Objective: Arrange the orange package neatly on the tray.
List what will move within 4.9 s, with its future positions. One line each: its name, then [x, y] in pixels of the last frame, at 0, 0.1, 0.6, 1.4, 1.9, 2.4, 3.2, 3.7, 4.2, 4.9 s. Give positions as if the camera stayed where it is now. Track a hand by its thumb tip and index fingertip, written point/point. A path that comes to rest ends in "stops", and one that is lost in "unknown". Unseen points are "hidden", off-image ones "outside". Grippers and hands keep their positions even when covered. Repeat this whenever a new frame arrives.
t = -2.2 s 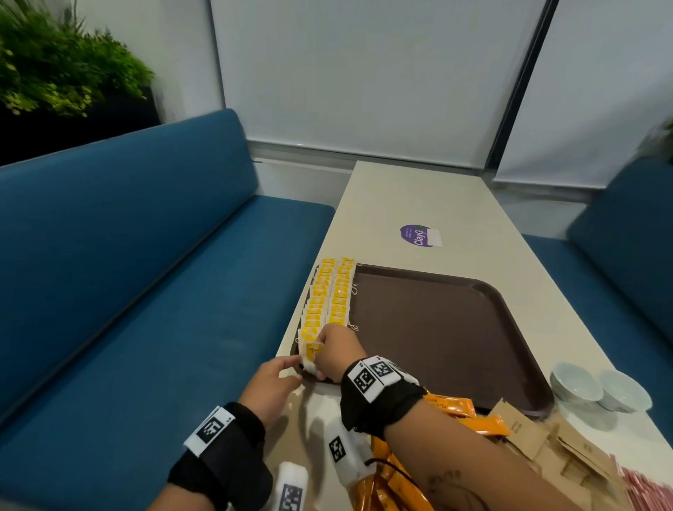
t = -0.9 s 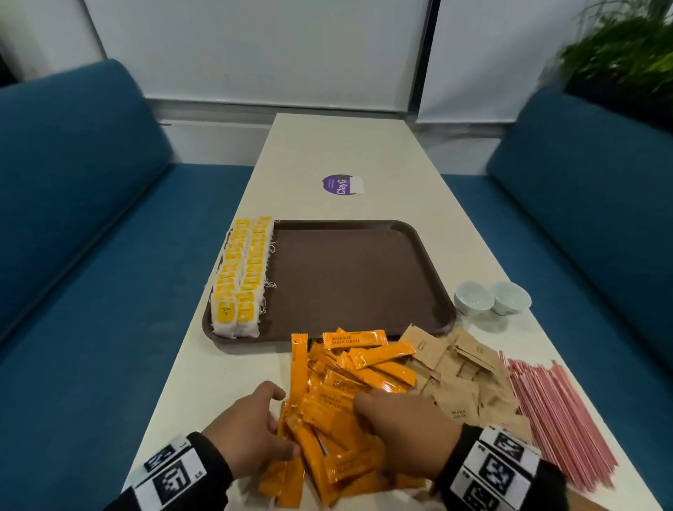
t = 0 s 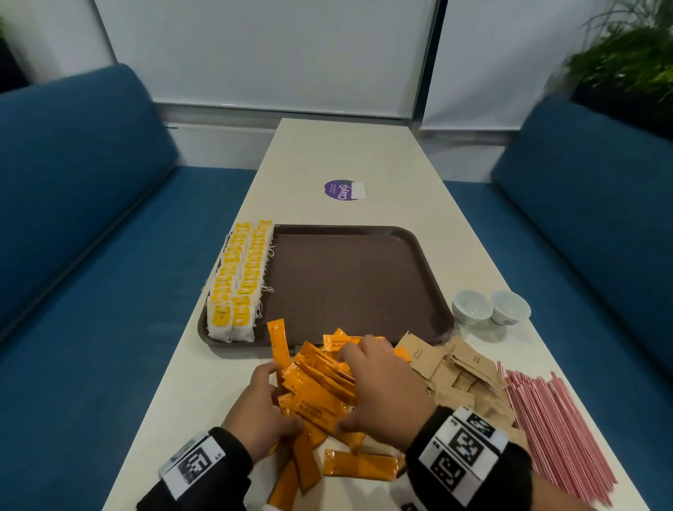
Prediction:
bunch of orange stick packets: [321, 388] [320, 386] [307, 379] [323, 364] [351, 303] [326, 306] [313, 316] [313, 325] [295, 337] [251, 338]
orange stick packet: hidden hidden hidden hidden hidden hidden [318, 289] [321, 301] [318, 315] [276, 311]
orange stick packet: [280, 348] [280, 344] [233, 385] [233, 385] hidden hidden hidden hidden hidden hidden
left hand: [302, 423]/[285, 362] [302, 420]/[284, 359] [298, 408]/[283, 358] [309, 403]/[280, 344] [330, 324]/[312, 316] [354, 361]/[334, 295] [325, 308]/[330, 287] [309, 302]/[321, 293] [308, 314]/[308, 298] [260, 308]/[259, 299]
right hand: [327, 419]/[330, 354] [337, 421]/[337, 334] [318, 415]/[325, 351] [335, 363]/[336, 337] [327, 313]/[334, 291] [308, 305]/[309, 305] [299, 282]/[297, 298] [304, 303]/[298, 292] [281, 344]/[293, 330] [334, 239]/[330, 235]

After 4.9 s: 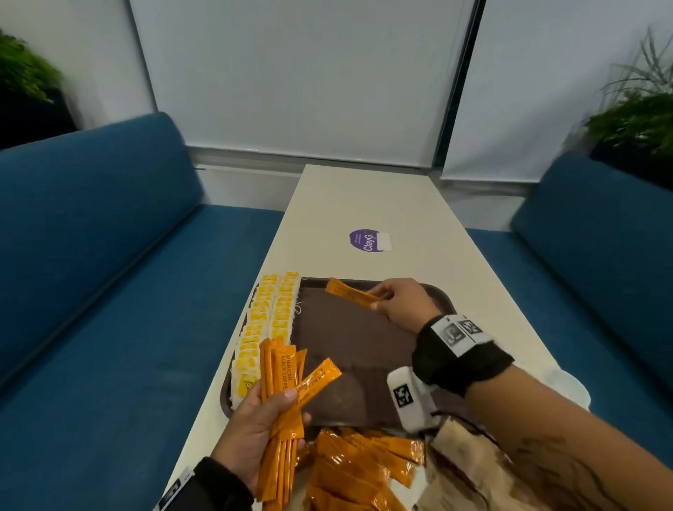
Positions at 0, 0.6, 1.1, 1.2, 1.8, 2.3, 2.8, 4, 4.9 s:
bunch of orange stick packets: [280, 416] [286, 375] [284, 381] [284, 382] [283, 389] [274, 390] [277, 402] [270, 386] [283, 407]
orange stick packet: [352, 294] [320, 286] [319, 287] [320, 288] [321, 285] stops
orange stick packet: [310, 388] [315, 386] [314, 389] [314, 389] [313, 392] [306, 364] [347, 330] [318, 289] [318, 287]
orange stick packet: hidden hidden hidden hidden hidden hidden [283, 383] [278, 386] [304, 390]
left hand: [293, 385]/[292, 372] [293, 421]/[304, 384] unknown
right hand: [371, 304]/[366, 298] [339, 284]/[334, 282] [336, 285]/[347, 274] [338, 282]/[347, 277] [338, 289]/[341, 288] [313, 360]/[314, 350] [339, 318]/[337, 324] [327, 288]/[342, 272] [302, 383]/[301, 388]

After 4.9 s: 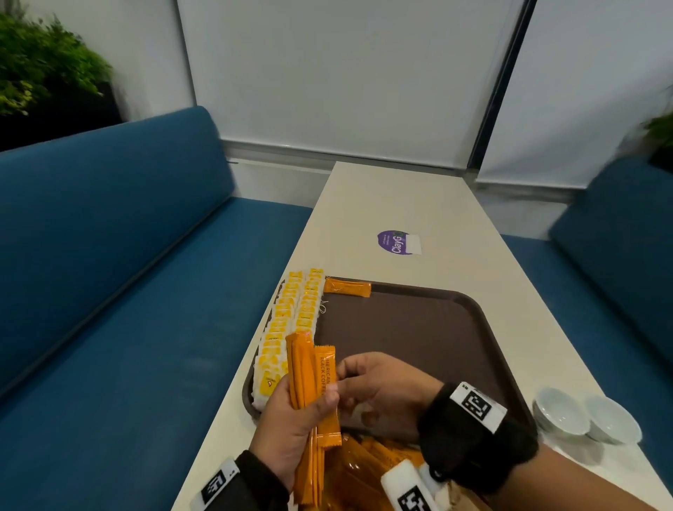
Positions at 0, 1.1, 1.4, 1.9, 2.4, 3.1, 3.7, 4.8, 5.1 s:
bunch of orange stick packets: [306, 411] [299, 384] [299, 385] [299, 388] [312, 385] [319, 426] [312, 408] [289, 393] [292, 386]
orange stick packet: [327, 395] [340, 291] [340, 292] [341, 296] [346, 293] stops
orange stick packet: hidden hidden hidden hidden [329, 366] [356, 384] [369, 407] [362, 291] [347, 298]
left hand: [336, 389]/[318, 362] [317, 383]/[304, 372] [317, 384]/[305, 374] [316, 386]/[303, 376] [333, 373]/[325, 361] [343, 403]/[344, 385] [338, 377]/[317, 355] [310, 369]/[301, 359] [315, 379]/[299, 364]
right hand: [326, 388]/[325, 393] [349, 288]/[353, 285] [347, 289]/[356, 285] [351, 297]/[363, 284] [326, 345]/[336, 350] [359, 357]/[365, 360] [356, 384]/[368, 375] [384, 299]/[383, 304] [368, 296]/[369, 299]

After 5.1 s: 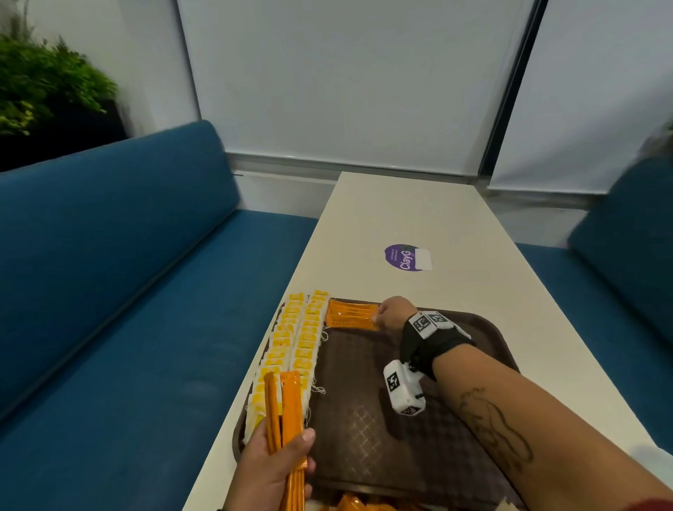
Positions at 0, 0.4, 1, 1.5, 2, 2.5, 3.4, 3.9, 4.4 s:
bunch of orange stick packets: [287, 434] [286, 434] [290, 436] [306, 442] [296, 481] [289, 459] [283, 452] [275, 449] [278, 445]
orange stick packet: hidden hidden hidden [313, 420] [345, 415] [339, 409] [355, 326] [347, 328] [347, 327]
left hand: [313, 427]/[296, 407] [311, 434]/[292, 412] [315, 434]/[297, 416] [334, 433]/[320, 413] [319, 438]/[327, 429] [312, 415]/[312, 410] [304, 418]/[299, 420] [300, 424]/[291, 425] [304, 427]/[294, 429]
right hand: [374, 321]/[376, 324] [374, 317]/[385, 323] [368, 321]/[376, 323] [348, 364]/[339, 347] [366, 392]/[361, 395] [366, 392]/[364, 384] [376, 329]/[376, 321] [367, 325]/[369, 321] [360, 328]/[373, 326]

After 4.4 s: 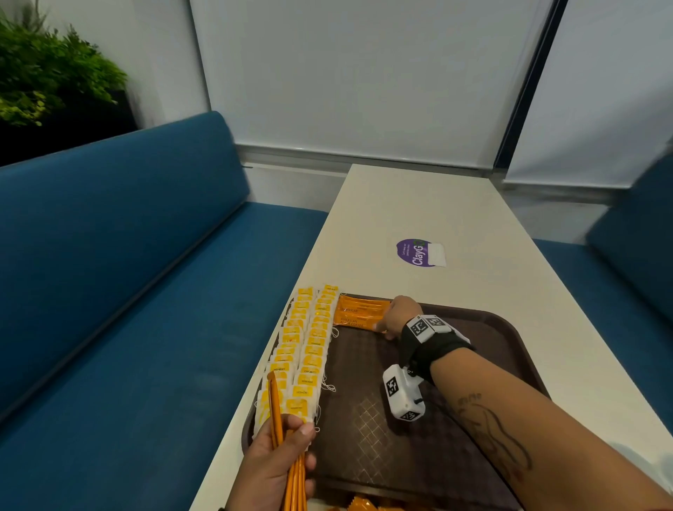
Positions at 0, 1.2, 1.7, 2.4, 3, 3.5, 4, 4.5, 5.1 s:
bunch of orange stick packets: [288, 445] [290, 444] [292, 441] [294, 449] [311, 461] [306, 485] [293, 472] [297, 448] [301, 451]
orange stick packet: hidden hidden hidden hidden [335, 478] [358, 460] [383, 334] [359, 327] [358, 328]
left hand: [314, 427]/[304, 428] [314, 426]/[308, 428] [319, 427]/[310, 428] [318, 415]/[315, 416] [325, 421]/[311, 395] [323, 446]/[327, 416] [310, 429]/[312, 414] [317, 428]/[317, 409] [321, 436]/[321, 417]
right hand: [371, 324]/[385, 323] [365, 321]/[385, 309] [362, 325]/[379, 308] [372, 324]/[389, 319] [335, 508]/[345, 469] [377, 476]/[372, 461] [405, 341]/[402, 339] [377, 329]/[381, 326] [372, 327]/[383, 322]

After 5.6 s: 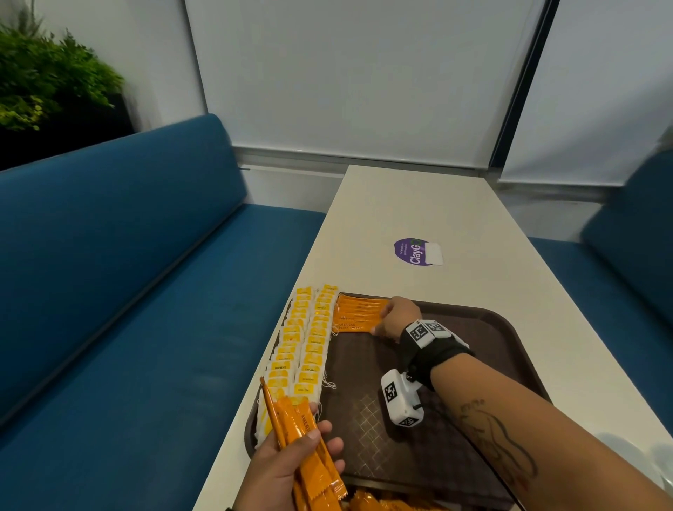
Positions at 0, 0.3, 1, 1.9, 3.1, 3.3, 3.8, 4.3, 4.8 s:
bunch of orange stick packets: [305, 448] [303, 447] [297, 435] [286, 443] [291, 439] [290, 437] [295, 435] [292, 446] [321, 441]
orange stick packet: hidden hidden [318, 414] [360, 332] [354, 333] [354, 332] [359, 335] stops
orange stick packet: hidden hidden hidden hidden hidden hidden [295, 423] [347, 407] [357, 434]
left hand: [324, 431]/[322, 411] [323, 432]/[321, 413] [305, 401]/[304, 374] [314, 430]/[312, 403] [317, 430]/[315, 405] [318, 429]/[316, 404] [304, 396]/[309, 377] [305, 400]/[312, 381] [353, 422]/[357, 402]
right hand: [372, 329]/[382, 319] [364, 329]/[375, 317] [327, 392]/[342, 390] [374, 330]/[390, 331] [374, 330]/[383, 324] [366, 333]/[381, 320] [320, 390]/[338, 390] [357, 420]/[358, 422] [361, 399]/[362, 405]

